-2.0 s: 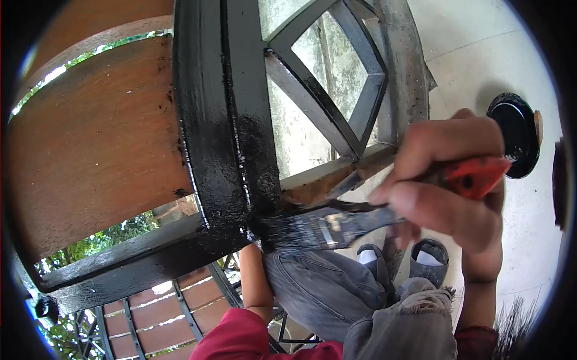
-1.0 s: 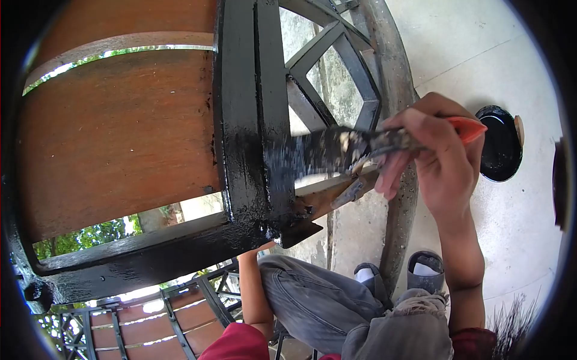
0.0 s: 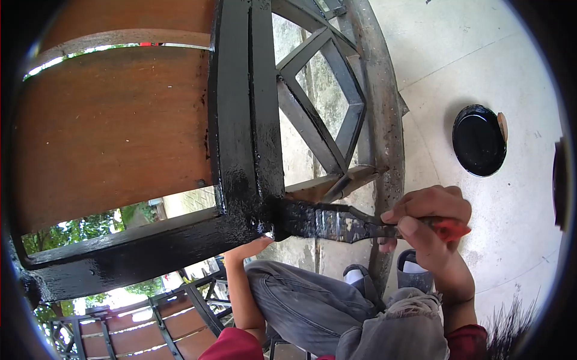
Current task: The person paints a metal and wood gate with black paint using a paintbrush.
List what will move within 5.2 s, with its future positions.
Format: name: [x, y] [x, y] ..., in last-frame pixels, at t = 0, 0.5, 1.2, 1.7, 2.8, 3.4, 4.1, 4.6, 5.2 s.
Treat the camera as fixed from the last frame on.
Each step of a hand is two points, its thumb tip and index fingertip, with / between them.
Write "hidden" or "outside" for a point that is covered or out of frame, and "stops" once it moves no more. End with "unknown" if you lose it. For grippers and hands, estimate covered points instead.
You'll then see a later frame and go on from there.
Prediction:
paintbrush with orange-tipped handle: [371, 227] [370, 232] [323, 242] [355, 229] [398, 210] [373, 211] [374, 218] [383, 209] [376, 200]
left hand: [271, 234]/[265, 229] [277, 238]/[275, 226] [273, 247]/[270, 234] [268, 251]/[266, 238] [274, 242]/[272, 230] [275, 238]/[272, 231] [280, 233]/[274, 230] [264, 236]/[259, 233] [255, 234]/[252, 230]
right hand: [410, 212]/[402, 215] [395, 225]/[399, 223] [332, 215]/[338, 227] [337, 199]/[346, 221] [433, 200]/[423, 196] [389, 208]/[401, 203] [383, 224]/[399, 217] [390, 210]/[416, 205] [382, 202]/[408, 193]

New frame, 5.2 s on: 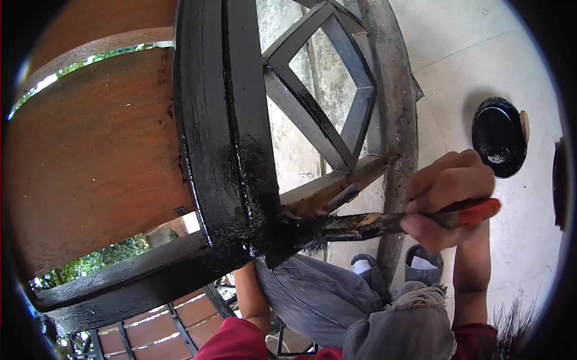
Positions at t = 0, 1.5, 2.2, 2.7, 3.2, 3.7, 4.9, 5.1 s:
paintbrush with orange-tipped handle: [383, 223] [393, 238] [386, 238] [382, 223] [399, 190] [397, 190] [368, 269] [370, 276]
left hand: [260, 226]/[257, 221] [274, 215]/[273, 208] unknown
right hand: [391, 226]/[422, 218] [408, 221]/[412, 240] [404, 211]/[405, 232] [397, 202]/[402, 220] [415, 171]/[421, 193] [405, 165]/[426, 186] [381, 271]/[397, 275] [371, 276]/[389, 289]

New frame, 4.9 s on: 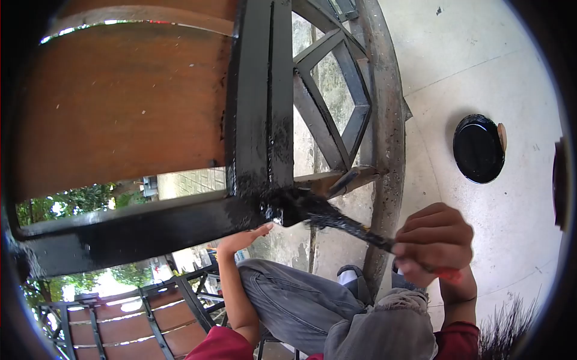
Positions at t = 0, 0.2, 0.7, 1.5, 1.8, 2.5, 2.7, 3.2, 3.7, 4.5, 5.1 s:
paintbrush with orange-tipped handle: [371, 238] [374, 244] [363, 263] [361, 251] [363, 248] [357, 255] [383, 250] [419, 213] [375, 177] [349, 176] [420, 195]
right hand: [383, 239]/[398, 241] [375, 244]/[393, 255] [364, 260]/[378, 280] [371, 248]/[380, 260] [369, 249]/[377, 262] [378, 255]/[383, 274] [393, 249]/[396, 268] [416, 203]/[419, 232] [368, 143]/[385, 180] [345, 155]/[374, 182] [413, 175]/[424, 207]

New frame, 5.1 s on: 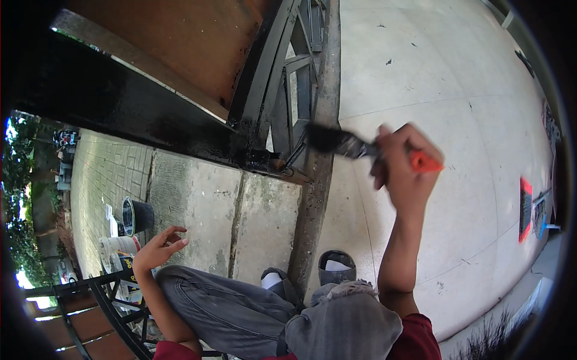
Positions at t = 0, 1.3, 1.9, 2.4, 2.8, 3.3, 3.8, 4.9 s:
paintbrush with orange-tipped handle: [373, 150] [358, 165] [364, 151] [350, 136] [351, 141] [355, 183] [348, 174] [315, 230]
metal gate drop-bolt handle: [294, 155] [294, 155] [294, 155] [294, 155] [299, 163] [306, 174] [302, 171] [279, 186]
right hand: [370, 136]/[376, 159] [372, 158]/[373, 166] [375, 141]/[382, 155] [351, 121]/[357, 136] [363, 126]/[367, 142] [368, 171]/[371, 184] [362, 166]/[363, 178] [323, 230]/[323, 233]

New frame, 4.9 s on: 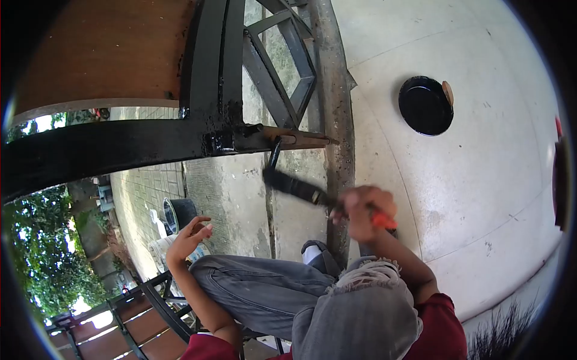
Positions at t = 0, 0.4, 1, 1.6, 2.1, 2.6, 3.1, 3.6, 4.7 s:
paintbrush with orange-tipped handle: [328, 200] [325, 195] [348, 182] [350, 164] [358, 149] [364, 140] [363, 148] [361, 151] [366, 150]
left hand: [211, 228]/[211, 222] [209, 232]/[210, 226] [210, 228]/[212, 222] [215, 217]/[217, 213] [219, 212]/[220, 208] stops
right hand: [337, 199]/[338, 203] [349, 188]/[349, 199] [351, 168]/[359, 185] [357, 149]/[369, 168] [359, 141]/[370, 161] [363, 127]/[370, 148] [368, 135]/[373, 154] [360, 144]/[370, 162] [364, 137]/[371, 154]

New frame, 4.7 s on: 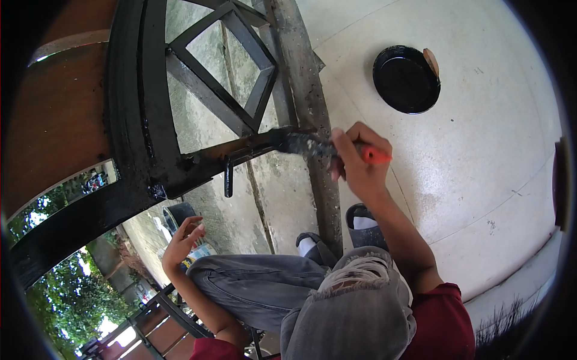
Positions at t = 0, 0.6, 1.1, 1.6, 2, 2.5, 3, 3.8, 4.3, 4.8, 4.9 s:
paintbrush with orange-tipped handle: [332, 149] [319, 155] [382, 130] [436, 79] [447, 86] [429, 100] [439, 99] [435, 99] [440, 105] [279, 132] [285, 119]
right hand: [328, 134]/[338, 153] [323, 136]/[331, 153] [390, 119]/[394, 139] [427, 65]/[434, 82] [449, 69]/[450, 91] [429, 84]/[429, 104] [442, 83]/[440, 101] [438, 83]/[438, 99] [459, 116]/[455, 125] [292, 109]/[308, 122] [286, 101]/[308, 113]

